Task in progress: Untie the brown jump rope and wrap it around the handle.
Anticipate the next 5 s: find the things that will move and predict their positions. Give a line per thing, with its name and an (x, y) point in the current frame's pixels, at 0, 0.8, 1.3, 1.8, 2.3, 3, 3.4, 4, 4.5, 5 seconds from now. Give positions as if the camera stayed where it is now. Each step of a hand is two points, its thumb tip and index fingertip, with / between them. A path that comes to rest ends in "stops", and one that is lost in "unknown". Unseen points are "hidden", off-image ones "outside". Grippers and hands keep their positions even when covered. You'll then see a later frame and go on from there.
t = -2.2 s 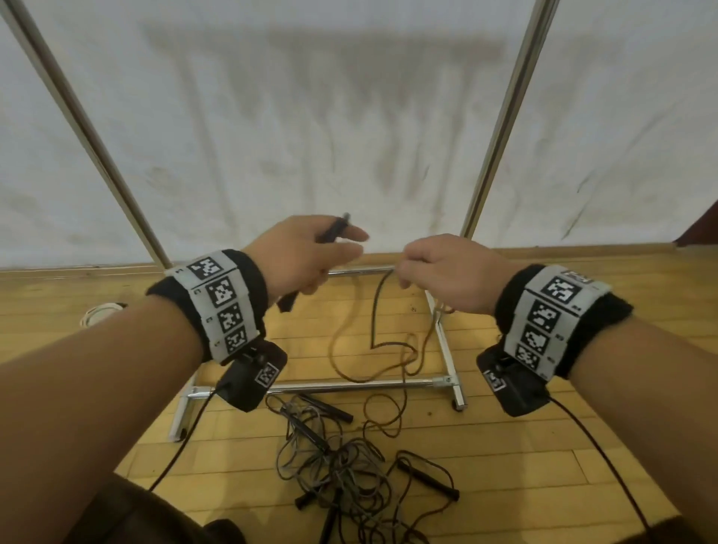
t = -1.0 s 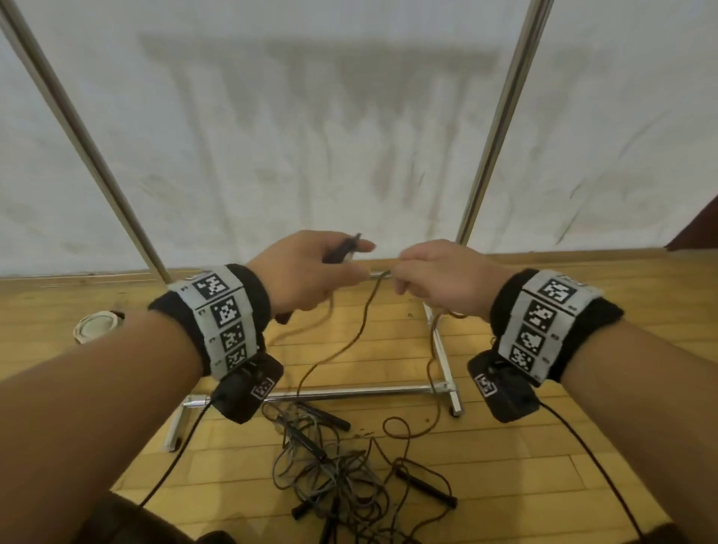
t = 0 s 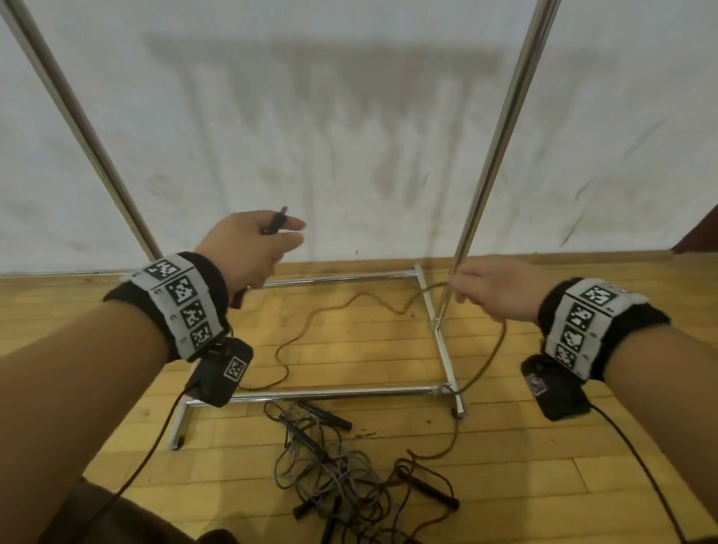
brown jump rope with black handles: (361, 295) (356, 294) (355, 278) (358, 312) (307, 288) (367, 324) (316, 298) (363, 310) (365, 310) (378, 306)
left hand: (299, 235)/(304, 225) (280, 208)/(281, 231) (248, 231)/(250, 234) (348, 247)/(336, 265) (230, 213)/(227, 238) (374, 251)/(366, 267) (250, 211)/(249, 229) (387, 298)/(370, 278) (395, 291)/(374, 260) (375, 280)/(379, 278)
right hand: (450, 278)/(459, 304) (438, 284)/(445, 306) (478, 268)/(493, 295) (401, 271)/(404, 291) (473, 288)/(491, 315) (395, 271)/(395, 288) (475, 302)/(484, 324) (408, 240)/(401, 262) (384, 229)/(391, 234) (405, 250)/(392, 246)

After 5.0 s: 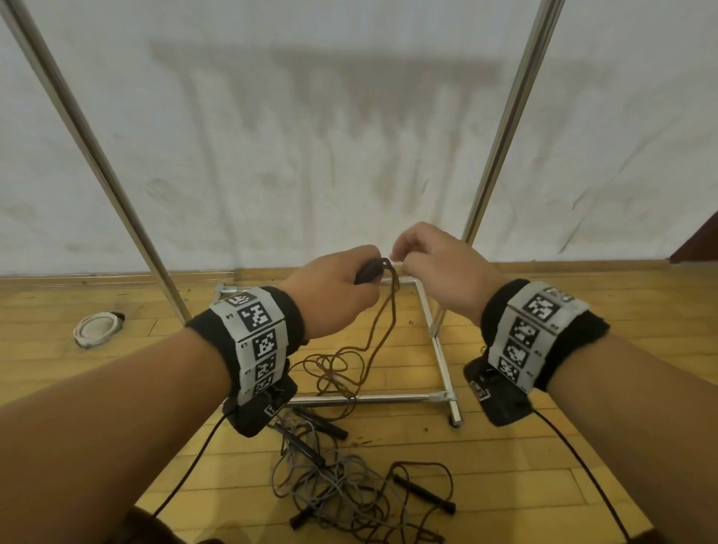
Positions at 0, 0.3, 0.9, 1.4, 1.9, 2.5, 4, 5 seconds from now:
brown jump rope with black handles: (376, 314) (380, 260) (381, 149) (386, 319) (367, 288) (380, 297) (388, 293) (386, 260)
left hand: (373, 288)/(377, 287) (345, 227)/(352, 218) (253, 189)/(243, 175) (389, 261)/(389, 254) (334, 189)/(337, 181) (355, 312)/(344, 303) (396, 311)/(383, 309) (394, 268)/(386, 287)
right hand: (404, 258)/(390, 254) (374, 277)/(370, 292) (499, 169)/(509, 182) (367, 310)/(363, 294) (364, 253)/(334, 297) (393, 248)/(396, 277) (414, 275)/(410, 294) (412, 256)/(397, 253)

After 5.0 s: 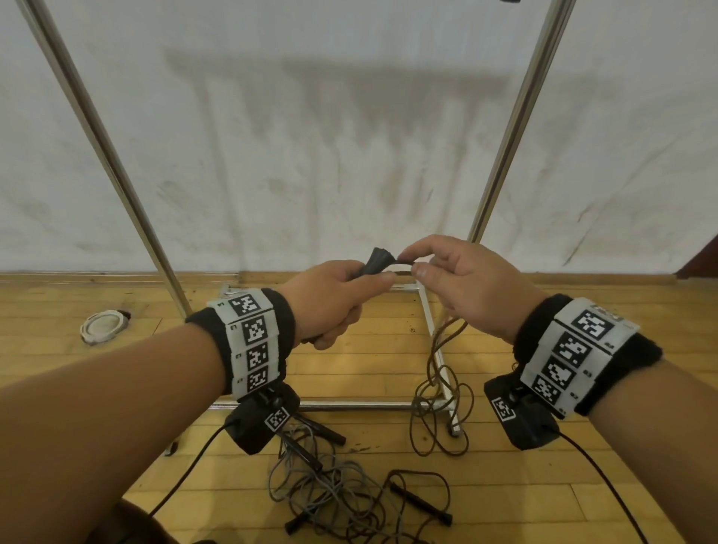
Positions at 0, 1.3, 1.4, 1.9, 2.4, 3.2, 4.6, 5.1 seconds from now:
brown jump rope with black handles: (387, 267) (382, 256) (372, 245) (444, 217) (401, 282) (429, 333) (385, 274) (405, 348)
left hand: (395, 274)/(386, 293) (350, 207)/(351, 225) (318, 189)/(320, 206) (314, 204)/(313, 220) (397, 263)/(386, 274) (408, 336)/(411, 330) (366, 279)/(362, 290) (393, 342)/(388, 344)
right hand: (413, 264)/(398, 260) (405, 286)/(412, 316) (429, 299)/(437, 321) (672, 154)/(659, 149) (388, 312)/(381, 317) (417, 281)/(421, 302) (396, 320)/(397, 330) (395, 348)/(399, 338)

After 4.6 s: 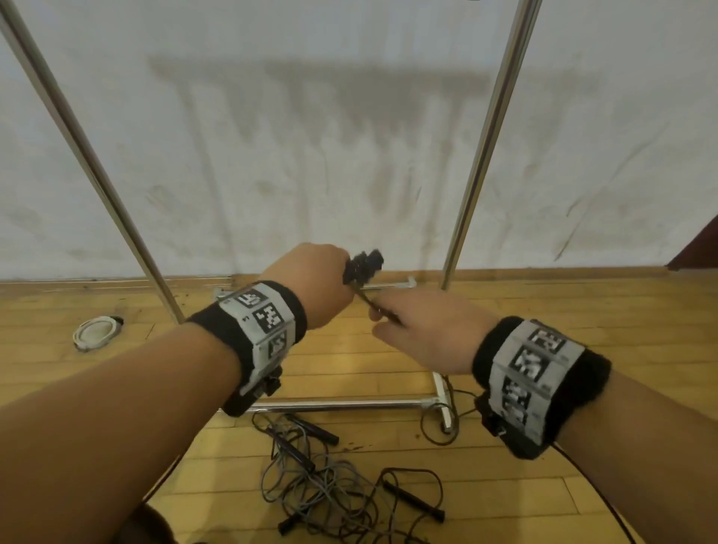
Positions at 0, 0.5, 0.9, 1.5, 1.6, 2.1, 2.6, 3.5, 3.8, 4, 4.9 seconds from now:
brown jump rope with black handles: (363, 273) (385, 345) (394, 265) (370, 277) (363, 271) (348, 261) (386, 299) (342, 269) (308, 203) (309, 214) (371, 304)
left hand: (345, 278)/(342, 289) (373, 340)/(370, 342) (375, 304)/(342, 242) (367, 305)/(371, 301) (360, 296)/(364, 289) (365, 244)/(361, 271) (390, 303)/(398, 310) (360, 246)/(355, 272) (309, 168)/(318, 199) (305, 182)/(313, 209) (383, 304)/(379, 310)
right hand: (374, 318)/(376, 327) (372, 345)/(379, 335) (397, 262)/(394, 284) (368, 291)/(370, 320) (375, 286)/(378, 311) (392, 297)/(392, 329) (404, 345)/(417, 369) (374, 312)/(377, 341) (385, 331)/(395, 364) (395, 410)/(395, 384) (372, 342)/(379, 365)

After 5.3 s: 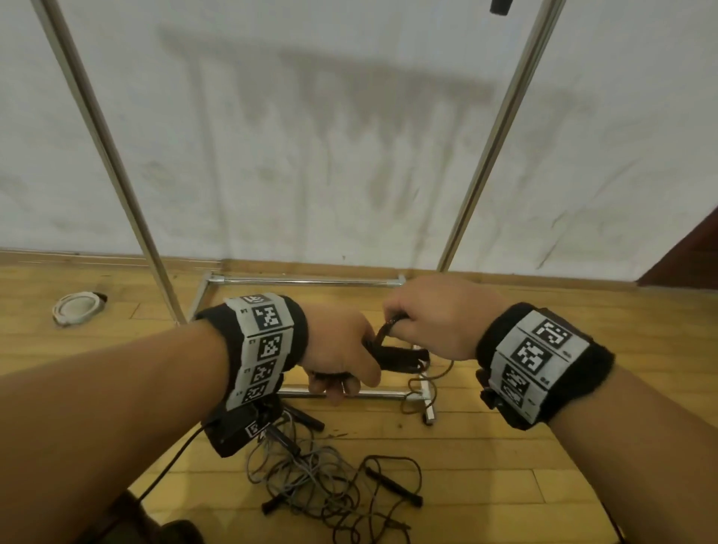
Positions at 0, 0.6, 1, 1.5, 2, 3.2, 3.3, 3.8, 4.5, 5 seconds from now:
brown jump rope with black handles: (387, 354) (361, 265) (369, 287) (374, 333) (361, 274) (354, 265) (356, 260) (390, 396) (346, 255) (359, 303)
left hand: (375, 378)/(370, 371) (382, 243)/(375, 270) (389, 265)/(386, 309) (370, 352)/(361, 351) (390, 259)/(378, 274) (385, 258)/(375, 260) (390, 235)/(381, 257) (388, 421)/(367, 419) (369, 280)/(366, 266) (399, 291)/(387, 313)
right hand: (385, 324)/(396, 332) (380, 300)/(378, 323) (380, 322)/(377, 348) (379, 311)/(375, 322) (388, 291)/(390, 316) (391, 290)/(396, 314) (390, 299)/(393, 323) (386, 355)/(392, 353) (380, 267)/(388, 292) (373, 318)/(386, 342)

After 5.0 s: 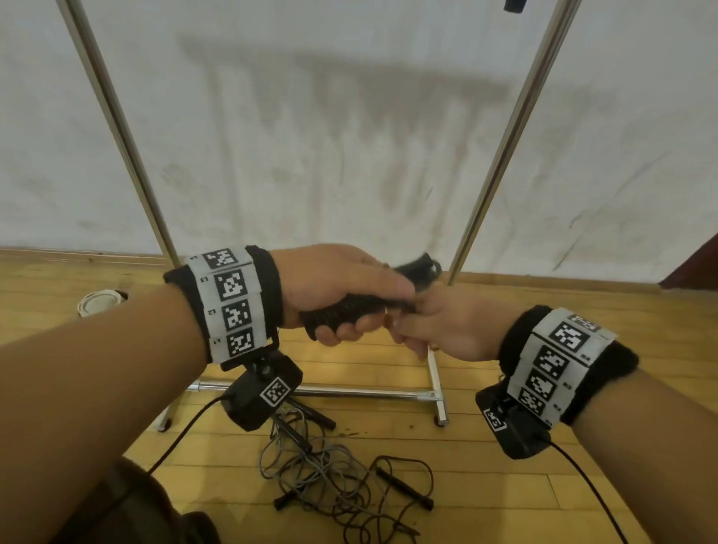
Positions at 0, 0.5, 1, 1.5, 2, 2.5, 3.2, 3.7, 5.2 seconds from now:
brown jump rope with black handles: (370, 301) (371, 308) (356, 260) (346, 267) (340, 273) (344, 286) (384, 351) (363, 291) (385, 296)
left hand: (410, 289)/(399, 311) (373, 336)/(366, 336) (396, 222)/(385, 259) (373, 242)/(366, 266) (375, 219)/(364, 275) (379, 265)/(376, 287) (384, 377)/(365, 362) (363, 308)/(358, 317) (380, 302)/(370, 312)
right hand: (385, 316)/(397, 340) (373, 301)/(390, 316) (381, 304)/(384, 324) (363, 300)/(370, 333) (388, 268)/(390, 310) (385, 308)/(397, 336) (385, 308)/(394, 314) (372, 294)/(372, 313) (375, 321)/(373, 327)

